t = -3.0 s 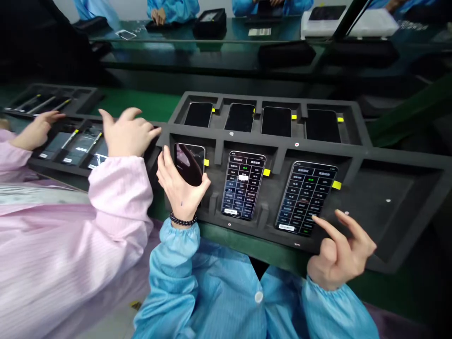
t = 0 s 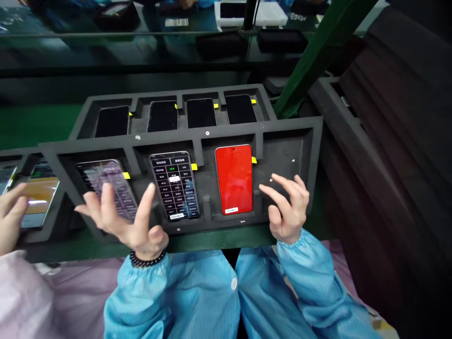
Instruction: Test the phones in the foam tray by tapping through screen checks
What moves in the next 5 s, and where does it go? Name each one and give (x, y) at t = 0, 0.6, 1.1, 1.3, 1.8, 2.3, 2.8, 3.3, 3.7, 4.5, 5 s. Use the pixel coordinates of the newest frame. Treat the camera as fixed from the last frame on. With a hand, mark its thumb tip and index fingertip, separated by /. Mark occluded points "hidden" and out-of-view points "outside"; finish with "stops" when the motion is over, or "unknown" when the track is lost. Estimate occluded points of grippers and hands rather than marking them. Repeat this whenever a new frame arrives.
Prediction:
left hand: (159, 230)/(155, 188) (175, 252)/(176, 224) (177, 256)/(178, 223) (176, 256)/(176, 223) (167, 237)/(168, 192) (167, 255)/(171, 224) (188, 204)/(183, 169) (152, 249)/(154, 211) (170, 252)/(172, 224) (172, 253)/(170, 223) (171, 254)/(169, 223)
right hand: (272, 204)/(258, 186) (252, 226)/(241, 215) (241, 231)/(229, 211) (243, 230)/(232, 210) (261, 201)/(244, 183) (241, 228)/(231, 215) (245, 222)/(232, 210) (247, 222)/(232, 209) (246, 221)/(230, 207) (238, 228)/(228, 213) (240, 227)/(227, 211)

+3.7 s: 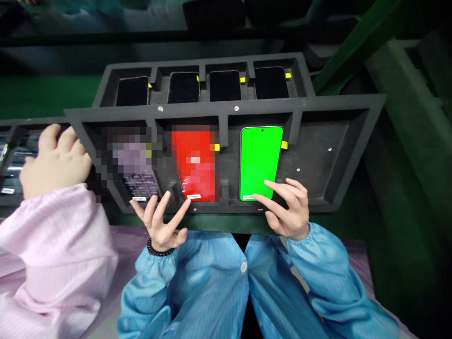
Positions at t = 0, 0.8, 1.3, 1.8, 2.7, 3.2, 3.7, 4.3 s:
smartphone with yellow tab and white sticker: (195, 166) (195, 166) (195, 166) (195, 166) (199, 169) (220, 223) (237, 242) (240, 255)
left hand: (187, 230)/(189, 204) (189, 232)/(188, 203) (188, 232)/(187, 203) (190, 230)/(187, 201) (193, 177)/(185, 169) (207, 212)/(209, 193) (221, 229)/(213, 204) (220, 249)/(223, 219)
right hand: (267, 210)/(252, 195) (258, 217)/(247, 200) (260, 216)/(247, 198) (261, 216)/(249, 197) (265, 205)/(254, 195) (268, 195)/(256, 183) (287, 323)/(272, 292) outside

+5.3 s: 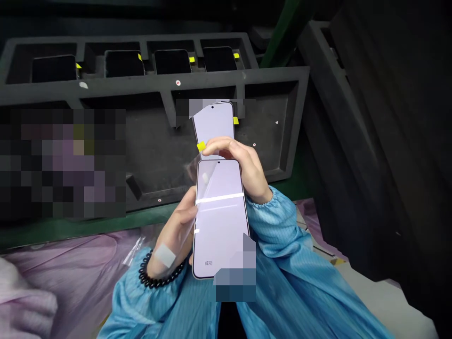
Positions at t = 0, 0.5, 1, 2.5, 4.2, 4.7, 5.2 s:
smartphone with yellow tab and white sticker: (221, 218) (222, 213) (204, 215) (144, 152) stops
smartphone with yellow tab: (215, 132) (215, 132) (215, 132) (222, 176) (223, 233) (230, 224) (236, 215)
left hand: (205, 202)/(215, 190) (192, 195)/(210, 188) (180, 200)/(194, 180) (206, 165)/(205, 153) (199, 214)/(204, 198) unknown
right hand: (226, 139)/(203, 159) (212, 151)/(199, 151) (262, 135)/(242, 150) (248, 150)/(247, 151) (225, 304)/(251, 267) (243, 150)/(225, 166) (249, 129)/(216, 146)

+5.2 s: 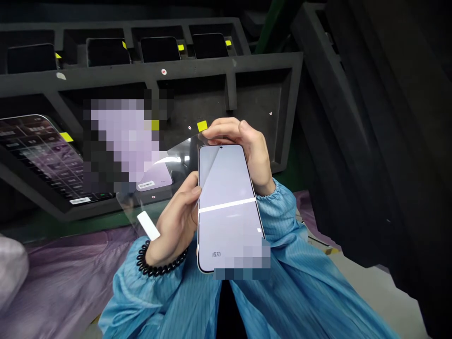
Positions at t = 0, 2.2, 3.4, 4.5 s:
smartphone with yellow tab: (229, 207) (203, 137) stops
left hand: (204, 184)/(213, 179) (134, 214)/(135, 194) (152, 214)/(139, 189) (150, 218)/(130, 195)
right hand: (239, 117)/(206, 137) (227, 186)/(214, 174) (211, 187)/(199, 173) (211, 187)/(200, 170)

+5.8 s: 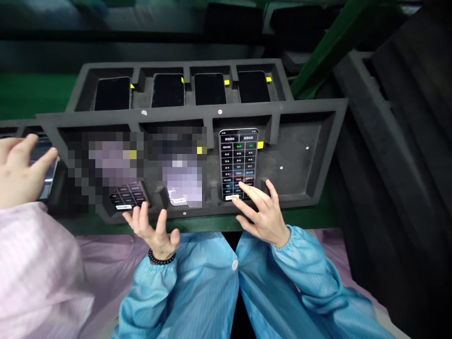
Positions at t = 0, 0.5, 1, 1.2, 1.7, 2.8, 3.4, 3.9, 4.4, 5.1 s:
smartphone with yellow tab: (119, 175) (119, 175) (119, 175) (119, 175) (119, 175) (119, 175) (119, 175) (108, 185) (106, 191) (234, 200)
right hand: (238, 212)/(230, 198) (239, 214)/(233, 197) (271, 194)/(271, 168) (264, 192)/(270, 170) (255, 186)/(252, 167) (261, 183)/(260, 166) (262, 183)/(258, 168) (263, 182)/(259, 167) (265, 191)/(260, 177) (268, 227)/(279, 175)

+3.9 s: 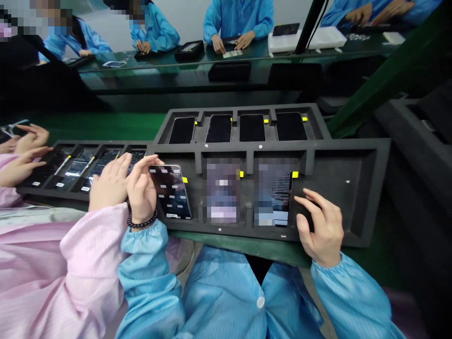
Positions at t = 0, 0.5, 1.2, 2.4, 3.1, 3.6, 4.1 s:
smartphone with yellow tab: (170, 192) (168, 196) (267, 225) (257, 235) (253, 233) (248, 228) (247, 224)
left hand: (148, 172)/(156, 157) (167, 197)/(153, 174) (250, 216)/(272, 209) (246, 229)/(269, 230) (237, 226)/(266, 232) (233, 220)/(260, 223) (229, 220)/(258, 224)
right hand: (298, 212)/(294, 196) (301, 221)/(296, 205) (307, 255)/(317, 207) (297, 267)/(276, 226) (292, 270)/(275, 227) (299, 287)/(272, 249) (263, 305)/(240, 268)

